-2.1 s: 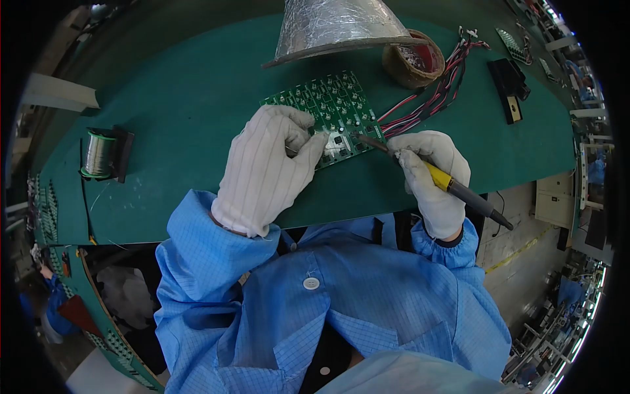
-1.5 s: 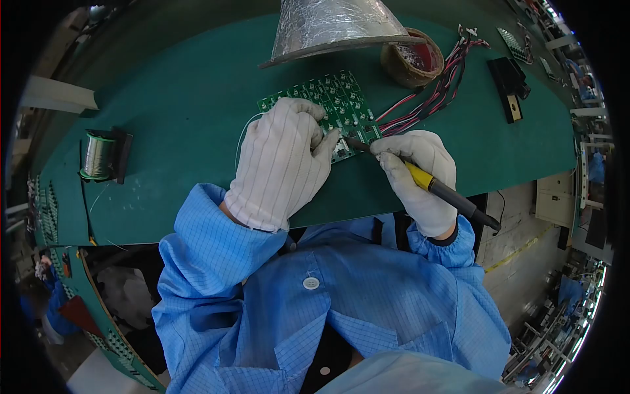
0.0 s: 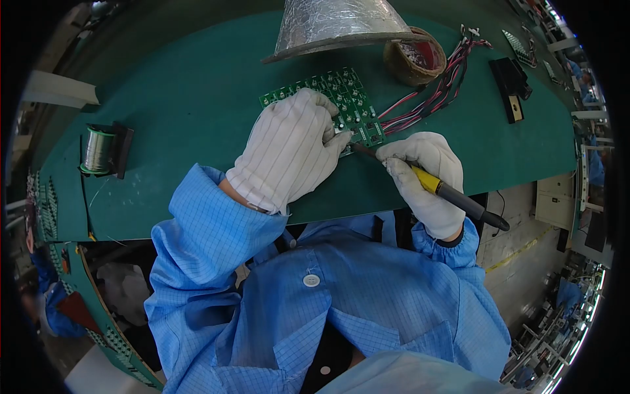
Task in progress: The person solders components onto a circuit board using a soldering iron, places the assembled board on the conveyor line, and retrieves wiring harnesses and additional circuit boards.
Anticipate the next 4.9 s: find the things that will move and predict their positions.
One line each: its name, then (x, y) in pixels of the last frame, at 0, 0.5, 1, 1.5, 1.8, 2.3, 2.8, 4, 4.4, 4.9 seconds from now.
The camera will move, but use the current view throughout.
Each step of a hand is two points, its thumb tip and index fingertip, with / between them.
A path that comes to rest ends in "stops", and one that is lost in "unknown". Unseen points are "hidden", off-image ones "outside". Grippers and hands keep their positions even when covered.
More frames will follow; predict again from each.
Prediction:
yellow and black soldering iron: (431, 183) (432, 189) (418, 185) (409, 185) (409, 187) (411, 191) (413, 194) (420, 197) (398, 193) (391, 188)
green circuit board with attached wires: (333, 108) (323, 114) (320, 115) (318, 115) (318, 115) (319, 116) (320, 116) (317, 121) stops
short piece of solder wire: hidden hidden hidden hidden (248, 135) (252, 132) (256, 129) hidden (192, 174) (197, 172)
left hand: (341, 138)/(318, 144) (314, 150)/(315, 131) (306, 165)/(308, 149) (306, 164)/(313, 145) (305, 169)/(312, 144) (313, 172)/(316, 148) (312, 167)/(317, 152) (278, 170)/(273, 153) (275, 176)/(271, 155) (284, 176)/(281, 160)
right hand: (389, 165)/(388, 158) (390, 169)/(391, 165) (372, 164)/(371, 154) (364, 166)/(364, 159) (364, 168)/(366, 161) (367, 172)/(367, 163) (368, 174)/(368, 167) (374, 179)/(372, 173) (351, 173)/(349, 163) (345, 171)/(344, 163)

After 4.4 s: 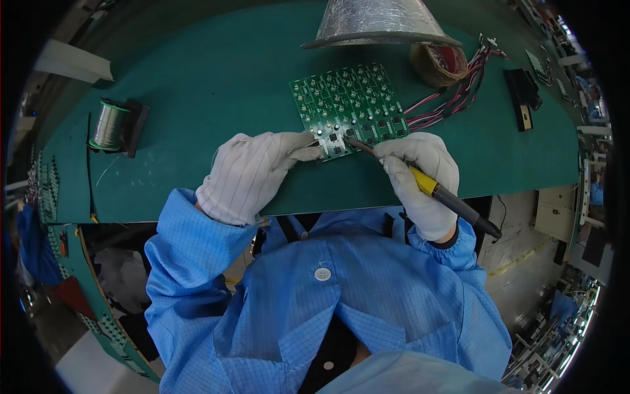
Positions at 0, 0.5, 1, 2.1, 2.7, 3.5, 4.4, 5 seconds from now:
yellow and black soldering iron: (427, 184) (420, 180) (420, 184) (423, 191) (449, 184) (424, 193) stops
green circuit board with attached wires: (348, 110) (347, 110) (348, 110) (348, 110) (352, 112) (361, 115) stops
short piece of solder wire: (216, 154) (222, 152) hidden hidden (242, 142) (241, 153) hidden hidden
left hand: (303, 161)/(300, 140) (314, 162)/(311, 146) (313, 161)/(311, 147) (323, 160)/(320, 150) (319, 160)/(313, 155) (320, 171)/(313, 159) (322, 167)/(313, 159) (324, 167)/(321, 163)
right hand: (383, 163)/(383, 152) (377, 161)/(377, 152) (378, 164)/(379, 157) (381, 172)/(384, 168) (407, 163)/(404, 154) (384, 170)/(384, 168) (386, 173)/(383, 171) (385, 179)/(382, 174)

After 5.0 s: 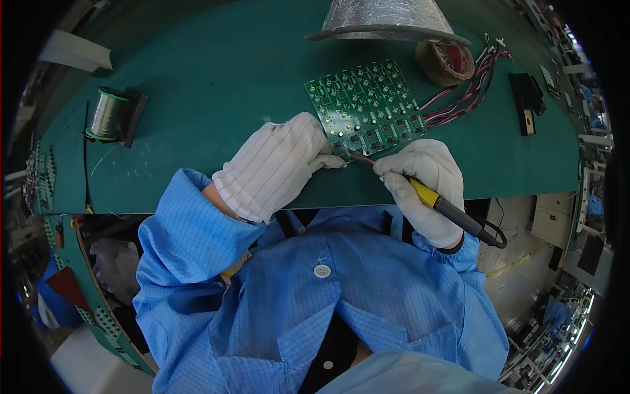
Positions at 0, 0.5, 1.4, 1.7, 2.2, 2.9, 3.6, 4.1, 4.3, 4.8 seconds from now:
yellow and black soldering iron: (428, 196) (429, 198) (458, 199) (486, 196) (489, 200) (488, 201) (570, 170) (547, 123) (542, 121) (548, 122)
green circuit board with attached wires: (365, 109) (365, 109) (368, 109) (369, 107) (370, 107) (370, 107) (381, 108) (387, 101) (407, 88) (413, 88)
short piece of solder wire: hidden hidden (338, 151) hidden hidden hidden hidden hidden (348, 70) (352, 54)
left hand: (324, 162)/(321, 157) (322, 161)/(322, 155) (331, 162)/(326, 150) (345, 151)/(343, 139) (344, 140)/(337, 130) (348, 140)/(338, 129) (367, 179)/(372, 126) (369, 155)/(371, 116) (344, 114)/(350, 89) (348, 98)/(351, 73)
right hand: (387, 176)/(385, 172) (387, 181)/(385, 173) (414, 180)/(412, 174) (465, 173)/(459, 165) (465, 178)/(458, 168) (460, 178)/(455, 169) (571, 149)/(564, 139) (549, 112)/(547, 112) (545, 124)/(544, 119) (443, 124)/(471, 61)

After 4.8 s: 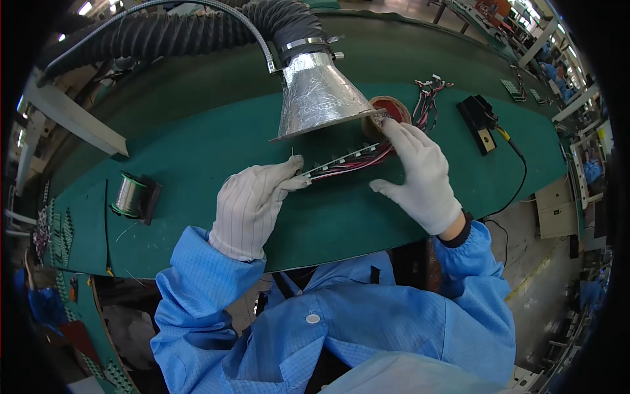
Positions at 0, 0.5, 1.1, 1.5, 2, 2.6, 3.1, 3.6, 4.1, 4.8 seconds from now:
green circuit board with attached wires: (343, 163) (346, 211) (349, 213) (336, 213) (335, 210) (334, 210) (343, 209) (338, 207) (338, 196) (421, 107)
left hand: (295, 183)/(295, 166) (299, 167)/(301, 183) (305, 157)/(306, 194) (296, 166)/(306, 185) (294, 169)/(303, 187) (294, 169)/(302, 185) (305, 163)/(308, 188) (299, 174)/(306, 183) (337, 192)/(343, 183) (351, 176)/(349, 172)
right hand: (383, 179)/(385, 122) (400, 177)/(387, 153) (388, 180)/(383, 158) (389, 180)/(379, 157) (386, 182)/(376, 159) (385, 182)/(375, 160) (386, 184)/(375, 161) (391, 179)/(383, 163) (454, 112)/(452, 104) (472, 69)/(470, 59)

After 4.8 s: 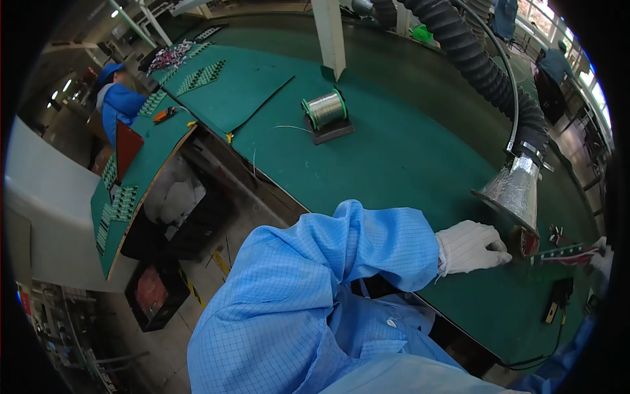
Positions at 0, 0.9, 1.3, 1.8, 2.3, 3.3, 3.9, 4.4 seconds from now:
green circuit board with attached wires: (559, 255) (587, 195) (546, 185) (543, 190) stops
left hand: (501, 260)/(494, 256) (470, 258)/(470, 257) (471, 262)/(473, 258) (470, 261)/(470, 262) (469, 257)/(474, 255) (319, 163)/(316, 145) (309, 166)/(315, 154) (308, 168)/(315, 159)

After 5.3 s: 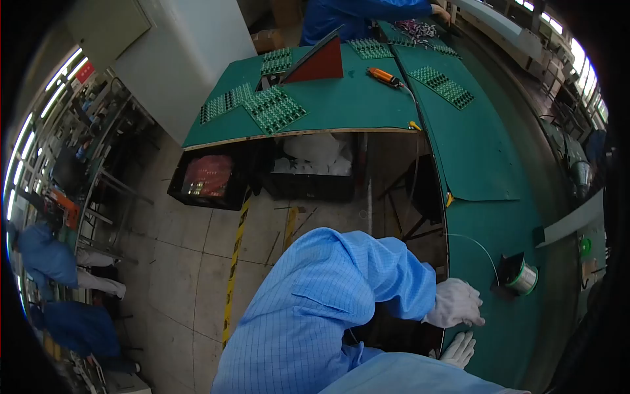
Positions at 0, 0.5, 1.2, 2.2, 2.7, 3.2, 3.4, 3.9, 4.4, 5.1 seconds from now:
short piece of solder wire: hidden (411, 222) (433, 169) hidden hidden hidden hidden hidden hidden hidden
bunch of red and black wiring harnesses: hidden hidden hidden (423, 25) (423, 25) (424, 31) (422, 35) (430, 34) (441, 34) hidden
left hand: (464, 324)/(473, 323) (441, 272)/(453, 267) (432, 206)/(458, 223) (499, 84)/(495, 100) (422, 27)/(418, 29) (417, 20)/(418, 20) (411, 27)/(413, 26) (420, 1)/outside (434, 35)/(435, 33) (427, 4)/(428, 2)
right hand: (436, 356)/(461, 337) (422, 357)/(459, 333) (391, 226)/(401, 209) (481, 164)/(469, 169) (469, 231)/(454, 240) (474, 226)/(466, 240) (473, 225)/(466, 238) (470, 228)/(464, 238) (476, 215)/(467, 226) (479, 200)/(473, 213)

